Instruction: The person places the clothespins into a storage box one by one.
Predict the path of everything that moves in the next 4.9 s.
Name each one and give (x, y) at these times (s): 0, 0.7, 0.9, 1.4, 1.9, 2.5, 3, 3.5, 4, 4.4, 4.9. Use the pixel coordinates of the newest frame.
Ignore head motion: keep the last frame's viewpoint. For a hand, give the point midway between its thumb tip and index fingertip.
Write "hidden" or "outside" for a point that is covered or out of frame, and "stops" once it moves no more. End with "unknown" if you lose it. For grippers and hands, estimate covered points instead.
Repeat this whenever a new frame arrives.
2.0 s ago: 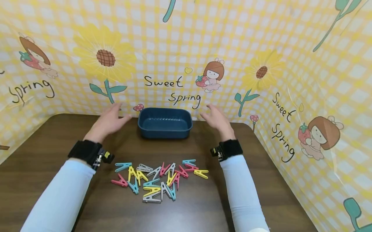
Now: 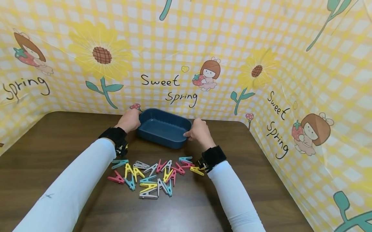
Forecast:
left hand: (134, 117) (136, 132) (140, 131) (140, 126) (142, 125) (142, 121) (143, 118) (143, 117) (140, 121) stops
right hand: (182, 132) (174, 115) (177, 114) (176, 119) (178, 124) (179, 126) (178, 133) (175, 130) (173, 130) (172, 129) (175, 124)

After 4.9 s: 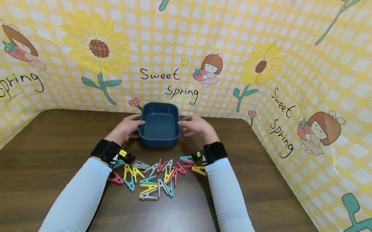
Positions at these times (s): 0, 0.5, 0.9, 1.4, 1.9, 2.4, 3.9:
teal clothespin: (186, 159) (186, 159) (186, 159) (186, 159) (188, 156) (189, 154) (176, 150)
right hand: (175, 121) (189, 128) (186, 142) (184, 152) (185, 153) (184, 153) (173, 150)

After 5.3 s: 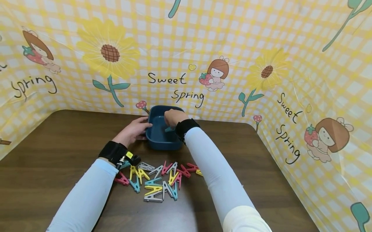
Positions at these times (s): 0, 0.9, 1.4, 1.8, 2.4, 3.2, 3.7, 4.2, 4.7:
red clothespin: (192, 168) (192, 168) (192, 168) (192, 168) (192, 168) (191, 167) (189, 166) (191, 164) (194, 155)
right hand: (164, 126) (163, 112) (173, 116) (182, 135) (185, 159) (185, 167) (185, 167) (186, 165) (188, 157)

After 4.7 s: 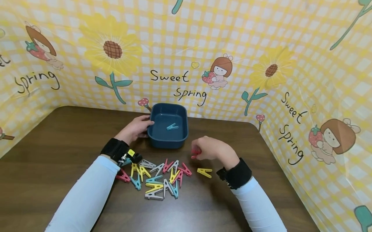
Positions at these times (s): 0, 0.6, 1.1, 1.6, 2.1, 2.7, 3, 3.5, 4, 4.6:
red clothespin: (196, 153) (182, 120) (174, 127) (172, 130) stops
right hand: (189, 156) (175, 122) (168, 127) (167, 130) (165, 126) (176, 125) (188, 140) (197, 164) (202, 172) (203, 172)

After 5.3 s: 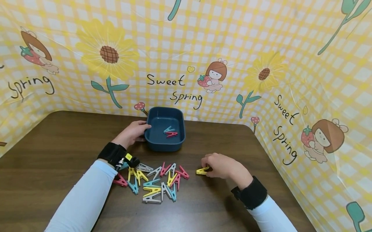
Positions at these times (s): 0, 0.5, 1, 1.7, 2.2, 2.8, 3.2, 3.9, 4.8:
yellow clothespin: (202, 171) (193, 147) (171, 127) (170, 139) stops
right hand: (200, 172) (190, 149) (168, 129) (167, 136) (166, 135) (165, 135) (161, 125) (172, 138) (172, 169)

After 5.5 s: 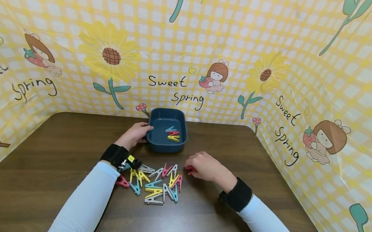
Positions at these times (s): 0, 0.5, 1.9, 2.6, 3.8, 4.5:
red clothespin: (190, 169) (191, 170) (177, 118) (173, 124) stops
right hand: (182, 171) (182, 173) (169, 121) (165, 123) (166, 119) (166, 144)

